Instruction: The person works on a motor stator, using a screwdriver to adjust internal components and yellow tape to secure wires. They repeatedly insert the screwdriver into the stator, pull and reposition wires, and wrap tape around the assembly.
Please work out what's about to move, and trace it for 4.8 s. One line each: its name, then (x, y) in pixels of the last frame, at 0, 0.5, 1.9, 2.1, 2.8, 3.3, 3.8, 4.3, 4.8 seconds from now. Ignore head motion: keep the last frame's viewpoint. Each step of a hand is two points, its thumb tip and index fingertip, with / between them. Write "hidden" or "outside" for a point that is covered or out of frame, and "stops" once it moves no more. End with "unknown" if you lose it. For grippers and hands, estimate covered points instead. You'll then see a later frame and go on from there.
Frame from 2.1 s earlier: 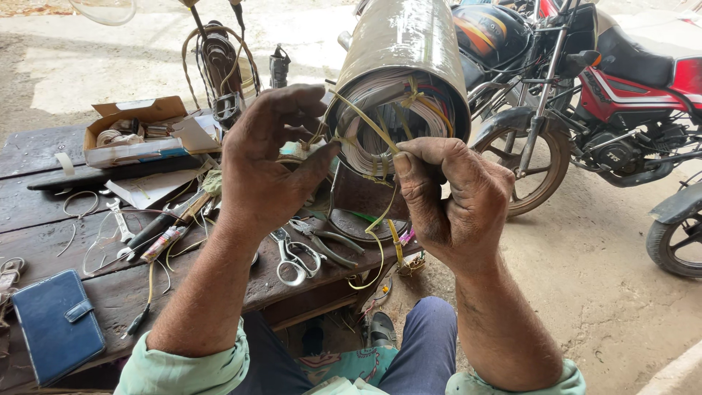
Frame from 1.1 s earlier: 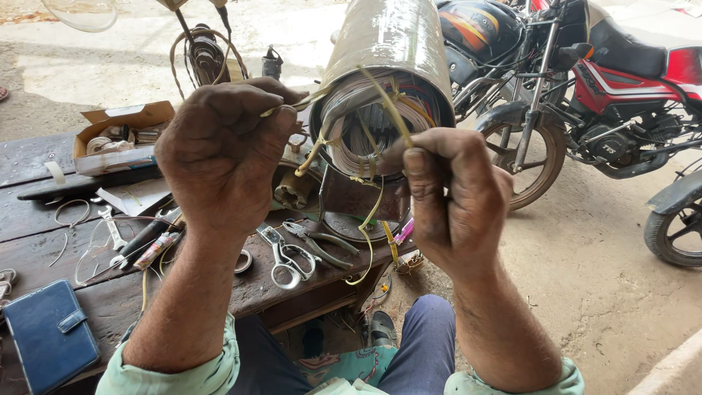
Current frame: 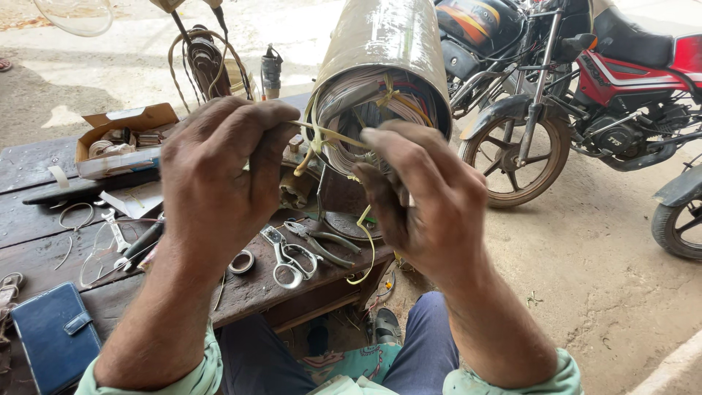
yellow tape strip: (335, 136) (321, 127) (382, 187) (377, 177) (360, 154) (355, 108) (378, 137) (370, 147) (403, 128)
left hand: (293, 118)/(294, 115) (239, 138)/(249, 133) (263, 129)/(274, 133) (289, 117)/(293, 122) (294, 122)/(299, 126) (325, 125)/(334, 136) (357, 124)/(321, 100) (360, 97)/(316, 76) (289, 130)/(296, 128)
right hand: (362, 166)/(374, 145) (363, 202)/(397, 171) (448, 340)/(432, 333) (407, 250)/(406, 252) (377, 236)/(381, 219) (396, 123)/(407, 134) (391, 200)/(391, 195) (377, 213)/(375, 223) (428, 136)/(429, 160)

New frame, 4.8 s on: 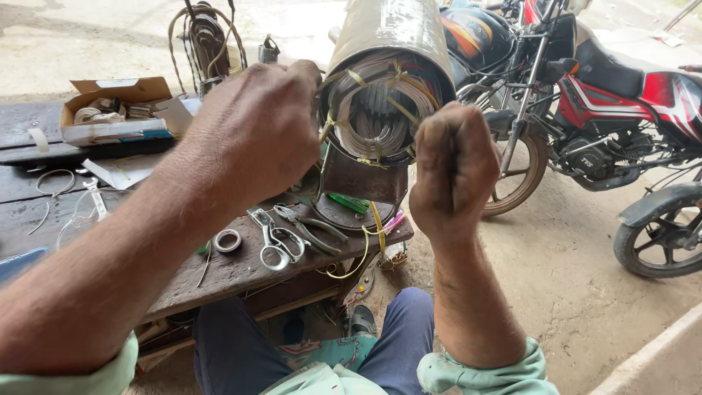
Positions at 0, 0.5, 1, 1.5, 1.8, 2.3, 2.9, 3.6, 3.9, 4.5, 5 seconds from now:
yellow tape strip: (404, 114) (419, 110) (409, 114) (408, 116) (385, 127) (395, 165) (383, 159) (384, 118) (391, 111) (394, 114) (398, 136)
left hand: (295, 107)/(301, 107) (353, 113)/(350, 110) (365, 122)/(337, 130) (359, 158)/(354, 147) (363, 144)/(382, 141) (376, 168)/(385, 143) (379, 180)/(382, 178) (373, 211)/(380, 183) (394, 200)/(394, 178) (377, 166)/(377, 151) (372, 156)/(376, 146)
right hand: (426, 120)/(425, 145) (363, 100)/(424, 120) (351, 102)/(419, 117) (365, 108)/(420, 125) (383, 219)/(397, 215) (405, 210)/(435, 214) (405, 206)/(403, 187) (405, 155)/(391, 136) (409, 145)/(409, 146) (393, 143)/(401, 147) (428, 148)/(422, 136)

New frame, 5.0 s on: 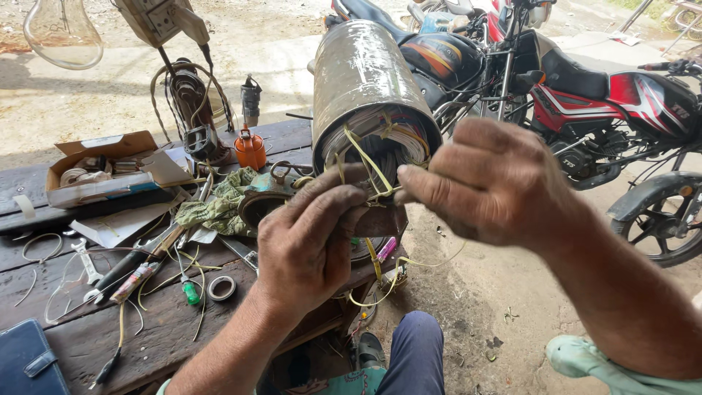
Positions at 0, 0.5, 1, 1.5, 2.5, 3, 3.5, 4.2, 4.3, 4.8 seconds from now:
yellow tape strip: (378, 181) (393, 127) (366, 119) (353, 119) (350, 216) (352, 213) (348, 260) (355, 139) (348, 145) (342, 160)
left hand: (356, 202)/(358, 193) (350, 227)/(349, 220) (397, 198)/(391, 196) (380, 208)/(374, 205) (356, 204)/(361, 186) (368, 192)/(358, 181) (377, 185)/(373, 177) (324, 183)/(315, 186) (330, 204)/(325, 195) (368, 216)/(388, 191)
right hand: (409, 189)/(402, 179) (446, 101)/(469, 91) outside/(361, 37) outside/(343, 20) (385, 202)/(368, 168) (385, 196)/(369, 175) (378, 138)/(358, 115) (423, 63)/(427, 80) (413, 86)/(412, 105) (323, 71)/(337, 93)

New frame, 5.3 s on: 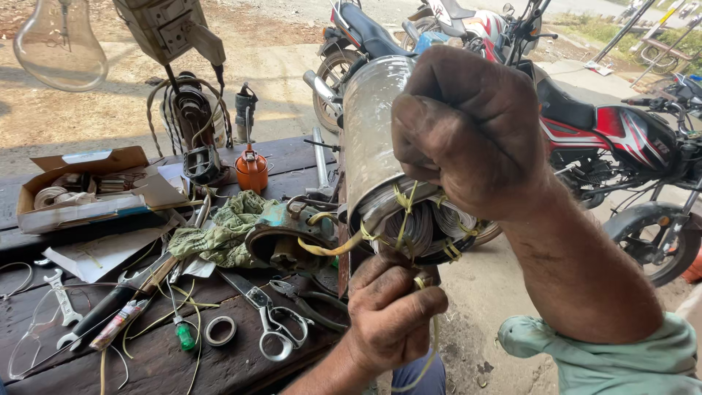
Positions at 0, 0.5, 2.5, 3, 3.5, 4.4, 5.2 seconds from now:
yellow tape strip: (404, 225) (331, 321) hidden hidden hidden (356, 233) (269, 361)
large metal scissors: (267, 309) (267, 309) (305, 381) outside (347, 363) (368, 289) (338, 357)
left hand: (434, 299)/(441, 298) (305, 298)/(312, 267) unknown
right hand: (421, 109)/(426, 142) (366, 308)/(374, 289) outside outside outside (415, 361)/(362, 344) outside/(353, 393)

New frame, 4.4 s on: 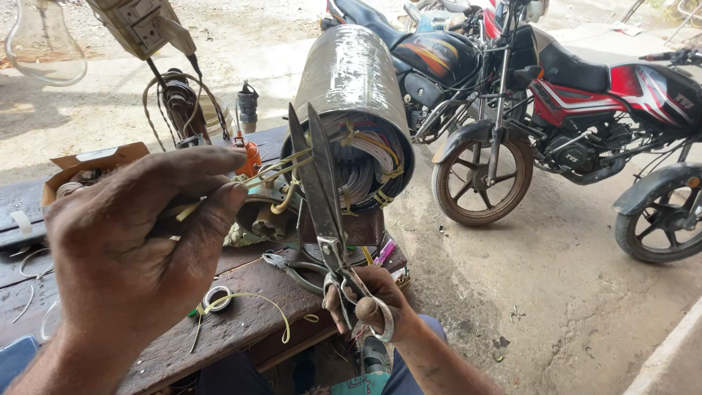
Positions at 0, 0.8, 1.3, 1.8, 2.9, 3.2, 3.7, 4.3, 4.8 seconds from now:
yellow tape strip: (263, 176) (273, 336) (331, 376) (309, 358) (335, 383) (312, 373) hidden hidden hidden
large metal scissors: (333, 250) (330, 326) (286, 291) (257, 286) stops
left hand: (240, 184)/(233, 170) (253, 341)/(248, 333) (321, 353)/(317, 349) (313, 343)/(309, 338) (311, 380)/(314, 370) (292, 386)/(293, 375) (305, 377)/(301, 364) (258, 315)/(250, 306) (197, 316)/(190, 314)
right hand: (372, 309)/(331, 301) (335, 364)/(346, 359) (295, 323)/(304, 316) (266, 327)/(259, 301) outside/(304, 394) (340, 345)/(340, 338) (328, 345)/(327, 336) (387, 256)/(408, 233) (302, 350)/(302, 330)

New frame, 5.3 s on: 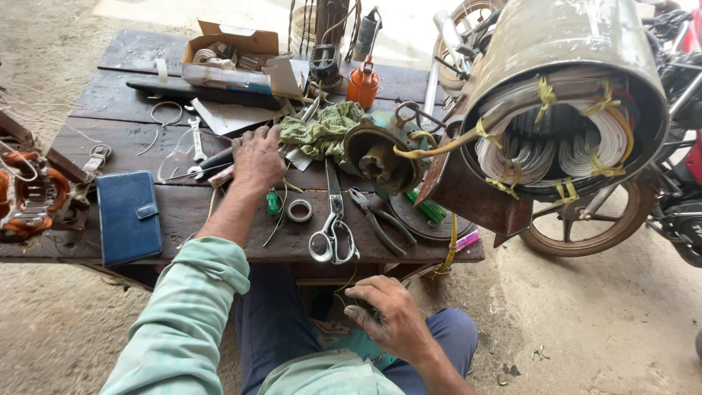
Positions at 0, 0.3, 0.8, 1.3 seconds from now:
left hand: (276, 149)/(285, 124) (325, 169)/(334, 155) (307, 124)/(302, 114) (270, 116)/(273, 113)
right hand: (349, 310)/(352, 290) (379, 287)/(383, 273) (371, 229)/(381, 229) (373, 231)/(382, 231)

